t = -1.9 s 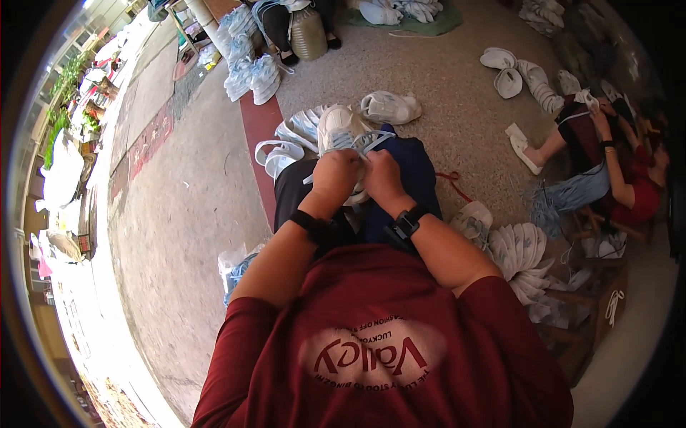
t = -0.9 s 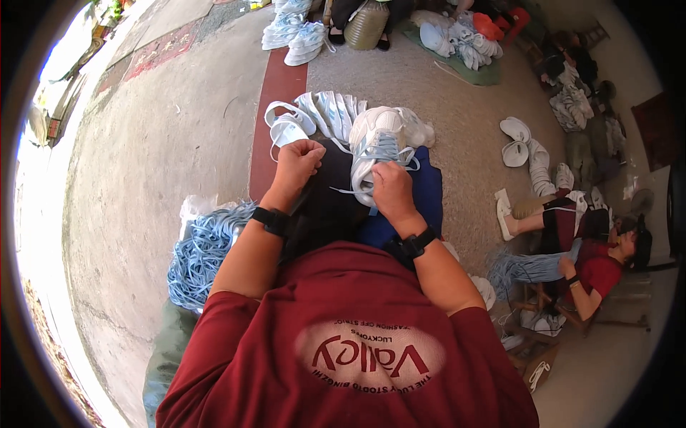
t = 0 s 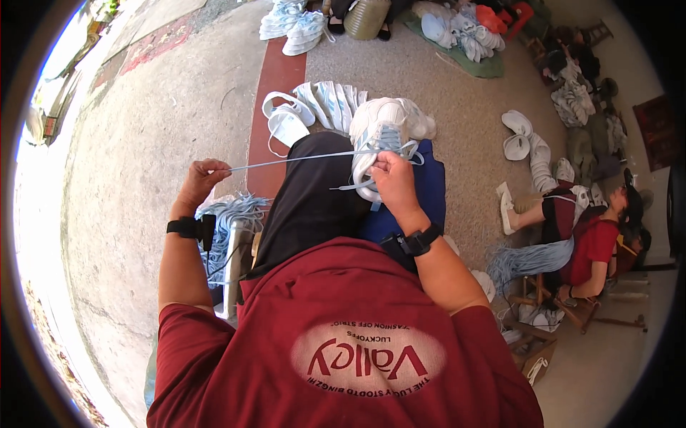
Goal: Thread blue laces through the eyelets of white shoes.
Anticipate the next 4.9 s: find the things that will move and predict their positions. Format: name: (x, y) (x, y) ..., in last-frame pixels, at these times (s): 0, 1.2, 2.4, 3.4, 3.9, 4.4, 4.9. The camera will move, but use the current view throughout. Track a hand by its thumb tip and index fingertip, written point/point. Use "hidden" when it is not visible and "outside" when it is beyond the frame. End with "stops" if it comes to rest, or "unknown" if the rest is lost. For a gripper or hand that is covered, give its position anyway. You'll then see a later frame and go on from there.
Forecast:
white shoe upper with blue stripes: (378, 144) (379, 143) (380, 144) (379, 136) (380, 142) (415, 152) (380, 141)
light blue shoelace: (375, 148) (375, 148) (382, 144) (384, 139) (387, 147) (424, 154) (381, 139)
left hand: (229, 174)/(229, 172) (261, 184)/(260, 184) (343, 155)/(344, 161) (368, 162)/(367, 157) (364, 158)/(357, 130) (340, 132)/(339, 125) (342, 134)/(347, 135)
right hand: (371, 167)/(371, 164) (367, 173)/(368, 162) (368, 171)/(371, 158) (374, 159)/(372, 157) (375, 201)/(374, 197) (416, 185)/(419, 171) (384, 192)/(380, 186)

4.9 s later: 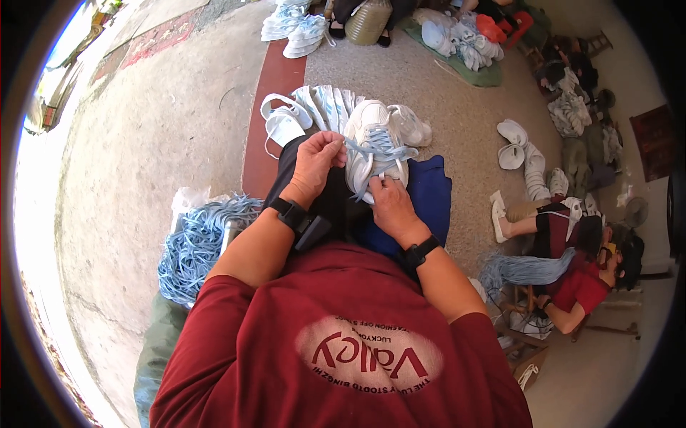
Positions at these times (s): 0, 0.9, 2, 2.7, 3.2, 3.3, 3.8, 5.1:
white shoe upper with blue stripes: (375, 148) (481, 194) (441, 259) stops
stack of white shoe uppers: (371, 149) (375, 150) (387, 141) (377, 150) (372, 151) (376, 153) stops
left hand: (338, 139)/(343, 141) (370, 180)/(379, 174) (364, 187)/(374, 167) (367, 170)/(380, 148) (362, 174)/(373, 147) (363, 177)/(375, 151) (365, 175)/(377, 150) (205, 222)/(200, 216)
right hand: (377, 198)/(374, 192) (501, 219)/(501, 207) (405, 170)/(400, 171) (379, 176)/(398, 149) (388, 183)/(395, 153) (385, 188)/(395, 158) (393, 186)/(400, 153) (449, 193)/(447, 185)

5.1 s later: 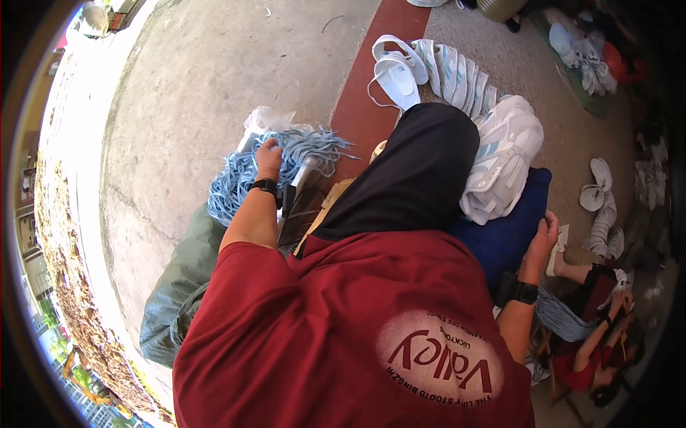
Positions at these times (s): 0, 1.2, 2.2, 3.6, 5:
light blue shoelace: hidden hidden (466, 162) (505, 152) (491, 150)
left hand: (279, 149)/(275, 140) (531, 239)/(527, 232) (398, 101)/(392, 103) (501, 148)/(495, 149) (491, 146)/(486, 148)
right hand: (543, 220)/(544, 211) (539, 211)/(518, 196) (519, 224)/(513, 230) (509, 158)/(514, 162) (489, 151)/(497, 155)

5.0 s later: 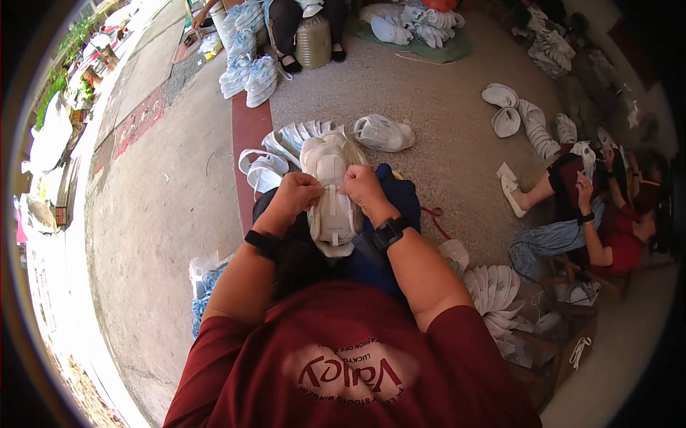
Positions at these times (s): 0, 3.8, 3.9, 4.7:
left hand: (323, 188)/(322, 192) (214, 287)/(217, 289) (226, 257)/(226, 261) (331, 205)/(334, 196)
right hand: (338, 188)/(346, 186) (420, 239)/(423, 245) (401, 247)/(402, 250) (355, 175)/(359, 183)

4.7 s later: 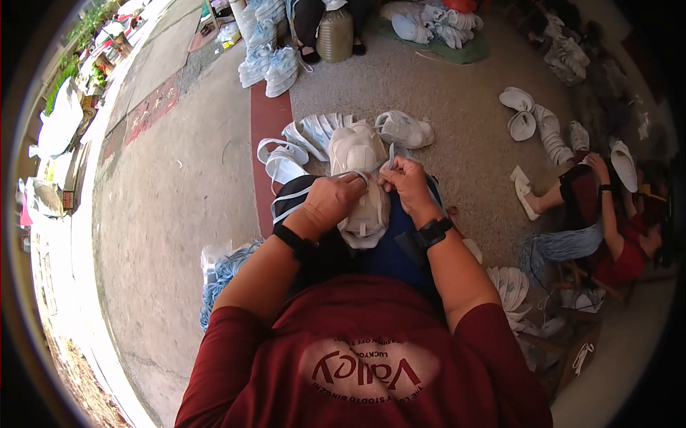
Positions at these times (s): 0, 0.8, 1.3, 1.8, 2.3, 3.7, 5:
light blue shoelace: (362, 174) (357, 171) (363, 172) (368, 169) (363, 178) (353, 169) (419, 179)
left hand: (357, 197)/(360, 189) (341, 182)/(339, 182) (364, 192)/(367, 185) (368, 183)/(364, 181) (376, 221)/(373, 217) (351, 167)/(346, 165) (345, 170)/(340, 169)
right hand: (381, 169)/(385, 176) (363, 167)/(370, 170) (372, 184)/(375, 178) (379, 179)/(379, 178) (384, 177)/(387, 176) (362, 170)/(362, 166) (352, 171)/(352, 168)

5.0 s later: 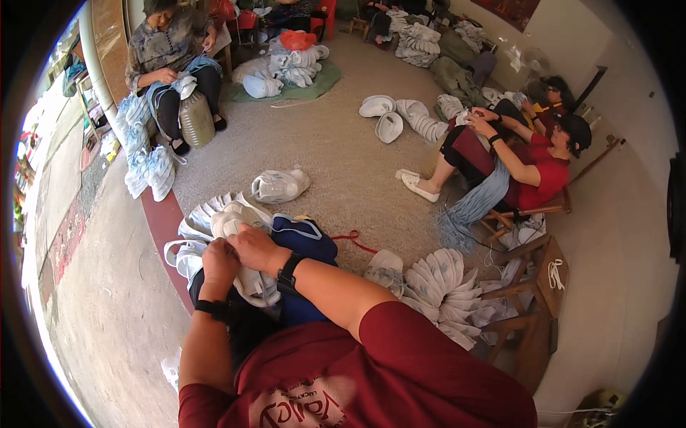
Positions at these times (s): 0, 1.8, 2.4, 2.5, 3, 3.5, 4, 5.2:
stack of white shoe uppers: (244, 251) (229, 265) (229, 265) (229, 265) (229, 265) (241, 259) (242, 268) (244, 248)
light blue shoelace: (295, 227) (247, 250) (244, 250) (244, 249) (245, 248) (237, 261) (171, 334) (253, 280)
left hand: (231, 249)/(227, 250) (282, 300)/(281, 295) (244, 271)/(248, 266) (244, 271)/(248, 266) (249, 279)/(252, 273) (266, 289)/(266, 279) (250, 250)/(233, 230) (291, 296)/(287, 301)
right hand: (235, 248)/(234, 245) (274, 257)/(266, 256) (255, 278)/(259, 285) (256, 280)/(261, 286) (261, 289)/(266, 294) (244, 223)/(256, 233) unknown

